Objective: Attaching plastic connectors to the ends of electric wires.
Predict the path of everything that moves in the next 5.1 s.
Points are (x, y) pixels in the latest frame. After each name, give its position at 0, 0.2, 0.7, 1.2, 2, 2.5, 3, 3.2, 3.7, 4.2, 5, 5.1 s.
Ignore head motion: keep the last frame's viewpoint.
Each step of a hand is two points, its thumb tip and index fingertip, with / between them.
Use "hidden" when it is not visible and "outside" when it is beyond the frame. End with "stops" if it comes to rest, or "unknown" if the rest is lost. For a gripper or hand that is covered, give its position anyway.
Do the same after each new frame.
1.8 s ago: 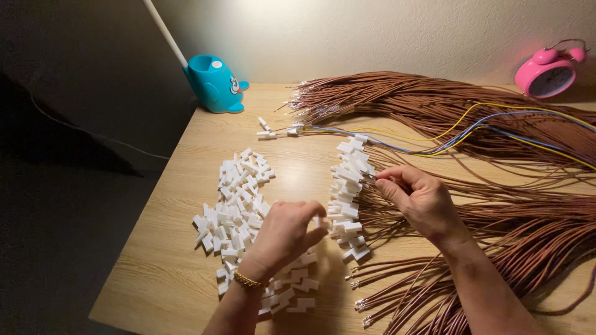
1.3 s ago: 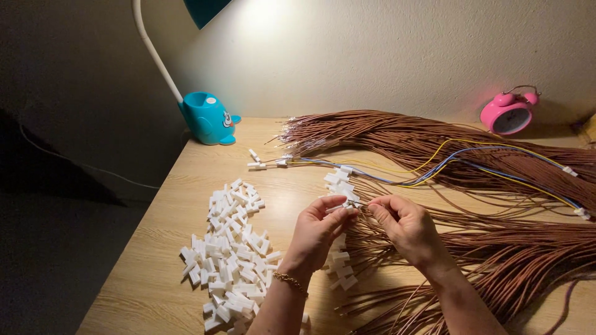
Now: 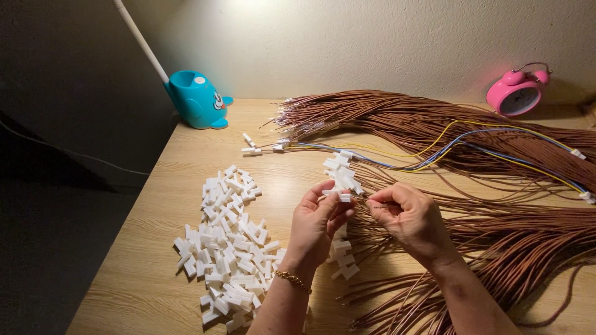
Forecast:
left hand: (331, 193)/(333, 182) (332, 194)/(334, 183) (340, 198)/(341, 185) (343, 199)/(343, 189) (343, 198)/(344, 186) (344, 199)/(344, 184) (345, 199)/(344, 185) (344, 200)/(343, 186) (229, 190)/(242, 177) (234, 194)/(239, 186) (332, 198)/(346, 190) (337, 197)/(350, 187)
right hand: (371, 208)/(376, 203) (370, 209)/(375, 203) (367, 210)/(371, 206) (363, 208)/(369, 206) (363, 209)/(365, 207) (361, 208)/(365, 206) (362, 208)/(366, 207) (361, 209)/(365, 207) (371, 194)/(366, 189) (365, 203)/(363, 197) (365, 204)/(359, 196) (362, 207)/(357, 200)

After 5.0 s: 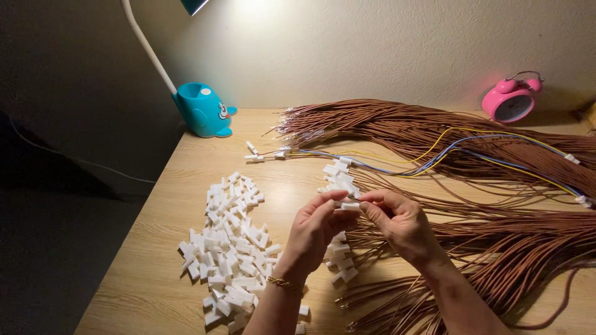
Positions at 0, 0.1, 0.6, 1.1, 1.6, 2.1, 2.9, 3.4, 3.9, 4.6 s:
white plastic connector: (348, 206) (351, 205) (341, 199) (337, 200) (343, 205) (347, 207) (348, 207) (347, 208) (337, 203) (343, 206)
few brown wires with metal terminals: (362, 201) (362, 204) (361, 207) (364, 205) (366, 209) stops
left hand: (333, 202)/(347, 194) (338, 201)/(351, 191) (336, 199)/(337, 184) (329, 199)/(330, 189) (336, 203)/(335, 189) (340, 205)/(339, 191) (341, 206)/(340, 191) (340, 206)/(339, 192) (329, 202)/(328, 188) (335, 204)/(333, 191)
right hand: (365, 207)/(359, 200) (362, 210)/(358, 204) (362, 210)/(361, 206) (369, 211)/(372, 205) (368, 213)/(371, 210) (365, 214)/(369, 211) (364, 214)/(369, 213) (365, 215)/(370, 216) (374, 214)/(378, 215) (370, 213)/(377, 215)

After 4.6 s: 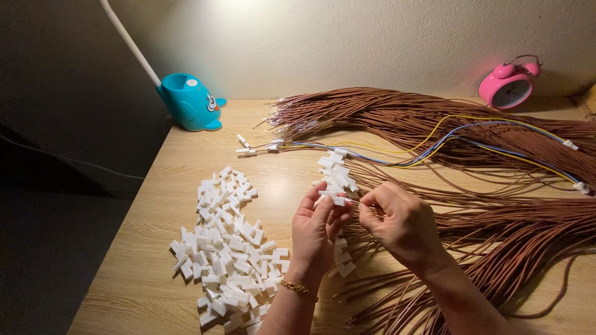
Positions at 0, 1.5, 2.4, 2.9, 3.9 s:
left hand: (327, 197)/(324, 182) (328, 197)/(325, 185) (328, 198)/(326, 185) (339, 202)/(332, 185) (336, 198)/(330, 185)

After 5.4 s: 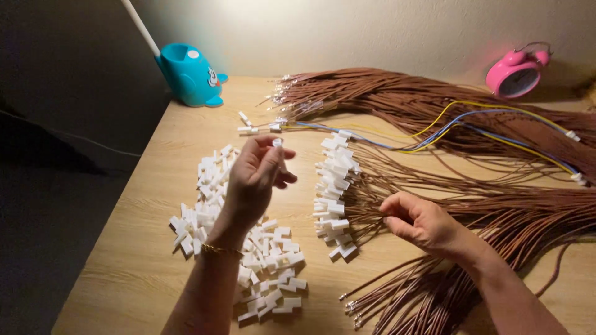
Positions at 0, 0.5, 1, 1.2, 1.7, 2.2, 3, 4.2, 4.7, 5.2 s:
white plastic connector: (277, 144) (313, 178) (328, 170) (334, 173) (340, 178) (339, 170) (340, 181) (343, 178) (348, 181) (349, 181)
few brown wires with metal terminals: hidden hidden (366, 160) (369, 167) (367, 179) (373, 177) (374, 180) (374, 182) stops
bundle of brown wires with white connectors: (354, 195) (360, 181) (363, 146) stops
left hand: (276, 148)/(281, 144) (309, 173)/(317, 167) (321, 165)/(326, 161) (322, 169)/(333, 163) (329, 173)/(335, 161) (332, 175)/(336, 163) (346, 183)/(344, 174) (337, 177)/(344, 166) (343, 178)/(347, 162) (347, 181)/(348, 164)
right hand: (388, 221)/(383, 216) (354, 212)/(359, 214) (365, 163)/(366, 166) (370, 173)/(367, 172) (369, 187)/(366, 180) (371, 184)/(372, 180) (372, 187)/(375, 189) (375, 188)/(383, 187) (376, 191)/(383, 190) (375, 192)/(379, 190)

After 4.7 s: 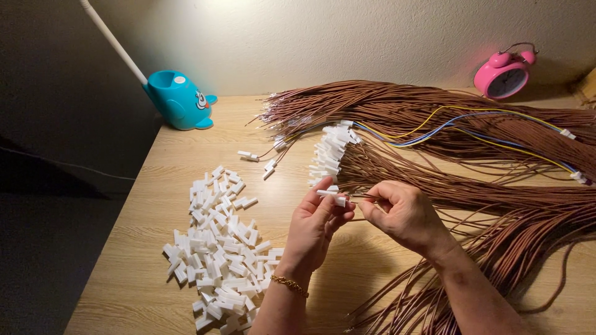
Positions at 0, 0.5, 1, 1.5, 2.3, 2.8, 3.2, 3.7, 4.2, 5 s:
white plastic connector: (334, 197) (336, 197) (338, 198) (338, 198) (335, 197) (333, 197) (321, 221) (321, 221) hidden hidden
few brown wires with metal terminals: (363, 198) (363, 198) (359, 201) (360, 199) (357, 197) (354, 196) (356, 185) (358, 191) (358, 189) (356, 195)
left hand: (329, 195)/(332, 178) (333, 198)/(334, 180) (340, 199)/(343, 188) (338, 199)/(341, 187) (337, 200)/(336, 184) (335, 198)/(334, 188) (246, 200)/(244, 197) (258, 185)/(253, 190) (319, 190)/(317, 174) (320, 190)/(314, 182)
right hand: (362, 206)/(369, 204) (361, 207)/(366, 205) (355, 207)/(357, 205) (356, 204)/(359, 205) (354, 205)/(353, 206) (349, 205)/(350, 207) (357, 194)/(354, 188) (353, 202)/(354, 200) (357, 199)/(351, 193) (356, 201)/(358, 200)

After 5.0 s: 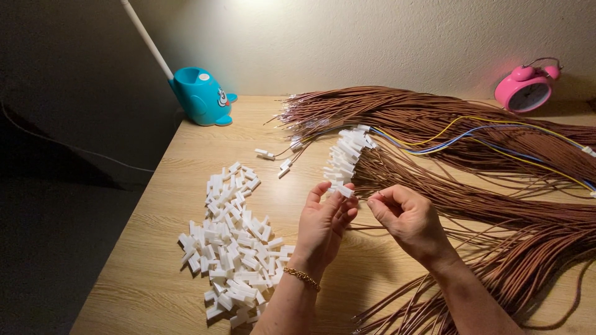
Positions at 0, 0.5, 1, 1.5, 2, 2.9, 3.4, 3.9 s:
white plastic connector: (342, 190) (353, 199) (344, 196) (346, 196) (350, 199) (356, 204) (355, 205) (360, 208)
left hand: (335, 192)/(329, 184) (351, 202)/(353, 194) (328, 190)/(338, 189) (333, 190)/(339, 191) (338, 191)/(344, 195) (344, 196)/(346, 198) stops

